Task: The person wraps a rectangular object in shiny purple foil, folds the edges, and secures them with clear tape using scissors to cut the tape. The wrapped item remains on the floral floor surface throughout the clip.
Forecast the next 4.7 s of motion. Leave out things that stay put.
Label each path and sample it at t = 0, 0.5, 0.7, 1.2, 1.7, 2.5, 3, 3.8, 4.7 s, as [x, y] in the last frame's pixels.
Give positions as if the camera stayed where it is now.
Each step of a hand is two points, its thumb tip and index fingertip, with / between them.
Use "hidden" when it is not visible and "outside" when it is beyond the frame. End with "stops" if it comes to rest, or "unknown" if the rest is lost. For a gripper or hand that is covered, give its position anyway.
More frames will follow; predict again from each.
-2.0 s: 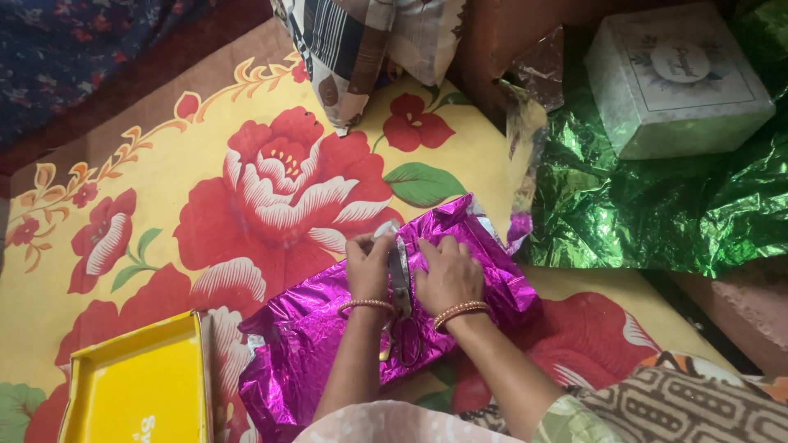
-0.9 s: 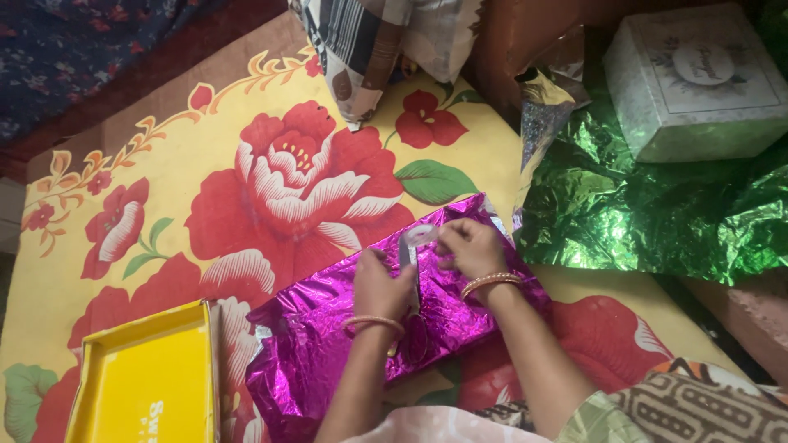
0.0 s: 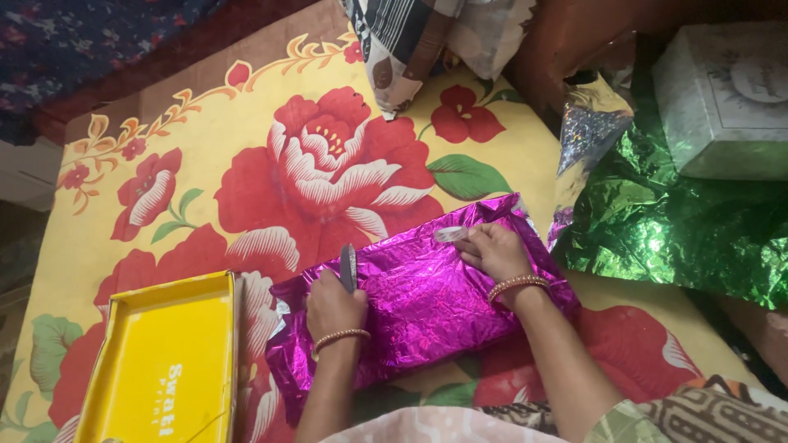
metal scissors with brass handles: [348, 293] [345, 311] [345, 311] [345, 311] [345, 311] [345, 311] [345, 311] [345, 311] [337, 288]
clear tape roll: [451, 234] [413, 249] [422, 257] [415, 282] [422, 282] [413, 276] [415, 278] [421, 279] [419, 283]
left hand: [358, 289]/[330, 280] [420, 253]/[409, 238] [418, 269]/[406, 255] [413, 285]/[394, 265] [425, 288]/[407, 267] [430, 282]/[389, 255] [421, 289]/[394, 251] [420, 285]/[400, 254] [349, 278]/[329, 262]
right hand: [472, 230]/[463, 232] [441, 248]/[434, 250] [441, 246]/[437, 249] [422, 240]/[428, 240] [411, 247]/[416, 241] [412, 250]/[419, 236] [419, 260]/[419, 242] [417, 261]/[419, 241] [412, 265]/[415, 245]

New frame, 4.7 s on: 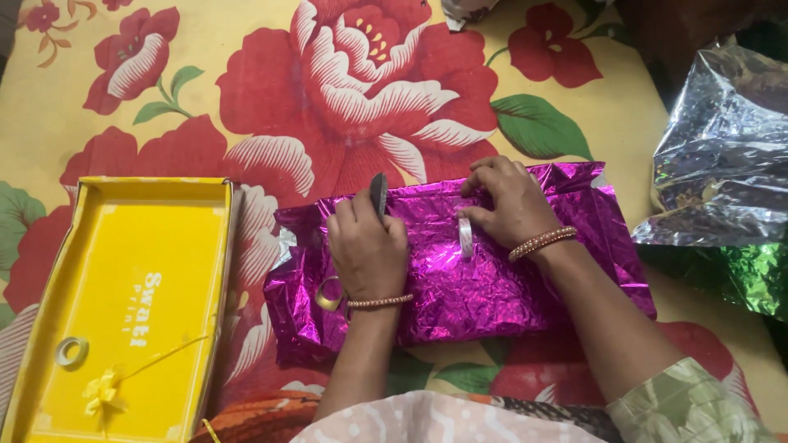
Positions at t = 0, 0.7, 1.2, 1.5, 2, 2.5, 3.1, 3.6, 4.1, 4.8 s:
metal scissors with brass handles: [371, 228] [460, 226] [485, 235] [507, 215] [542, 232] [570, 212] [566, 228] [554, 228] stops
left hand: [386, 218]/[365, 194] [430, 198]/[433, 179] [450, 215]/[439, 206] [461, 232]/[451, 222] [456, 245]/[429, 222] [461, 241]/[440, 227] [464, 238]/[455, 220] [471, 236]/[460, 219] [477, 240]/[471, 229] [479, 250]/[469, 212]
right hand: [462, 215]/[470, 191] [469, 248]/[455, 218] [518, 268]/[486, 216] [535, 238]/[534, 215] [567, 239]/[576, 228] [602, 238]/[585, 199] [607, 236]/[585, 224] [596, 224]/[566, 218] [590, 226]/[563, 218] [587, 227]/[559, 220]

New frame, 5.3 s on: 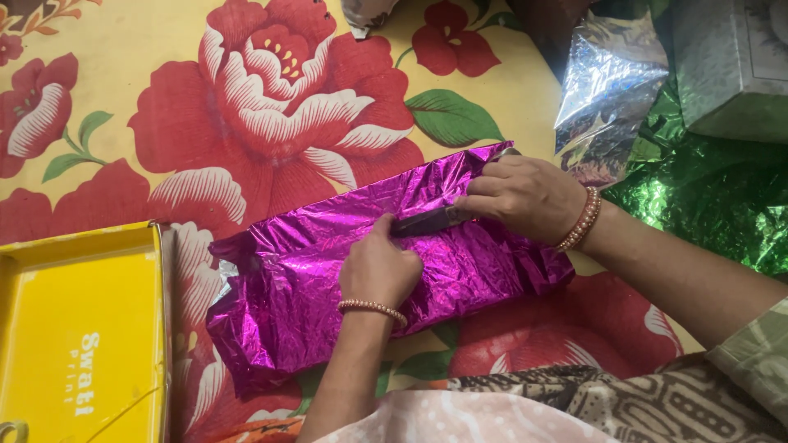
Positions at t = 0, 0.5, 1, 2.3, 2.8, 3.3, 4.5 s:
metal scissors with brass handles: [456, 214] [467, 205] [467, 203] [443, 203] stops
clear tape roll: hidden hidden [363, 244] [335, 236] [335, 240] [335, 244] hidden
left hand: [399, 251]/[386, 215] [402, 255]/[387, 212] [366, 245]/[351, 203] [342, 233]/[315, 220] [344, 249]/[312, 224] [343, 252]/[310, 225] [351, 264]/[322, 219]
right hand: [484, 206]/[462, 204] [498, 196]/[485, 196] [494, 189]/[484, 187] [360, 200]/[369, 213] [342, 217]/[352, 227] [345, 215]/[353, 224] [331, 214]/[336, 204]

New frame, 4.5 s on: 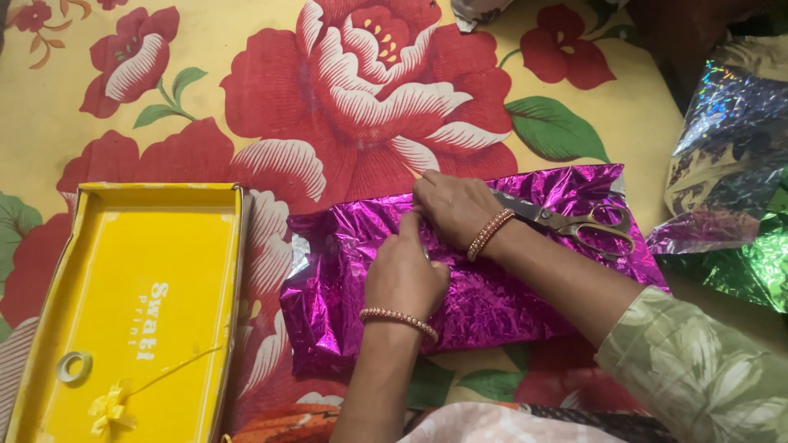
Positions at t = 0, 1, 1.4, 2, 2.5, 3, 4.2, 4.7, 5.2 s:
metal scissors with brass handles: [557, 221] [557, 221] [557, 221] [552, 208] [492, 216] [484, 228] [522, 249] [519, 252] [512, 254]
left hand: [437, 264]/[412, 211] [436, 271]/[418, 225] [437, 259]/[416, 227] [436, 237]/[424, 203] [417, 212]/[417, 210] [404, 224]/[412, 199] [398, 226]/[393, 224] [421, 257]/[409, 239] [424, 264]/[411, 228]
right hand: [418, 208]/[424, 198] [415, 215]/[425, 204] [460, 213]/[448, 196] [490, 209]/[479, 198] [472, 232]/[467, 202] [500, 248]/[492, 215] [536, 253]/[509, 252] [530, 239]/[544, 262] [522, 245]/[536, 265]

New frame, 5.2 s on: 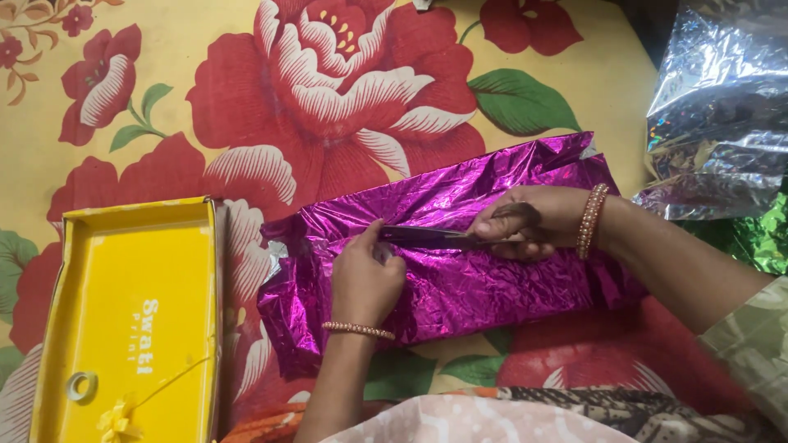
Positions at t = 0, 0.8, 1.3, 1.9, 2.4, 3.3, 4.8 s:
metal scissors with brass handles: [468, 239] [468, 246] [478, 213] [478, 178] [475, 180] [402, 248] [402, 248]
clear tape roll: [383, 253] [386, 257] [391, 254] [382, 259] [386, 251] [396, 233] [498, 180]
left hand: [392, 256]/[378, 221] [391, 259]/[380, 220] [394, 265]/[381, 219] [385, 264]/[376, 224] [385, 260]/[376, 222] [391, 237]/[372, 208] [497, 170]/[495, 160]
right hand: [480, 228]/[500, 246] [483, 253]/[466, 251] [511, 243]/[476, 201] [526, 191]/[485, 162] [519, 190]/[498, 167] [437, 252]/[427, 241] [528, 199]/[527, 204]

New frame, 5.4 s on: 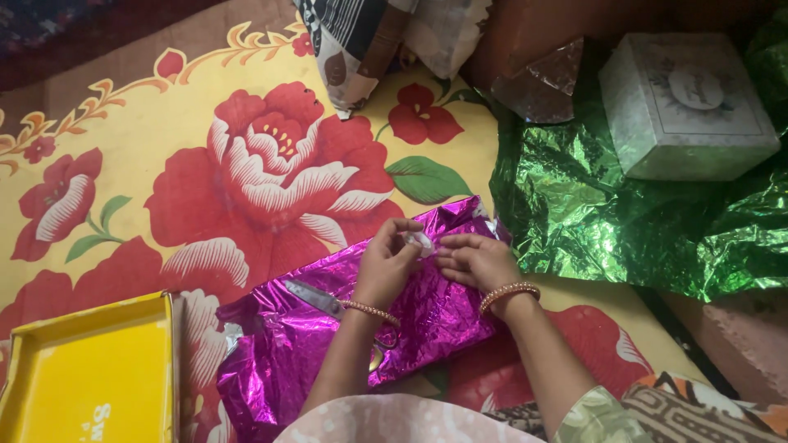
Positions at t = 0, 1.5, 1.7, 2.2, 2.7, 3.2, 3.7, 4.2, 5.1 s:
clear tape roll: [417, 245] hidden [433, 223] [423, 223] [422, 243] [437, 251] [434, 247] [432, 246] [447, 260]
left hand: [417, 246]/[419, 228] [442, 229]/[444, 215] [433, 234]/[432, 204] [427, 230]/[425, 203] [423, 250]/[409, 243] [455, 254]/[424, 248] [453, 247]/[423, 238] [453, 262]/[419, 231] [462, 269]/[441, 227]
right hand: [456, 252]/[444, 243] [444, 240]/[451, 245] [442, 240]/[453, 248] [444, 232]/[451, 232] [435, 226]/[434, 227] [442, 234]/[436, 226] [437, 235]/[442, 212] [438, 237]/[446, 199] [439, 236]/[449, 208]

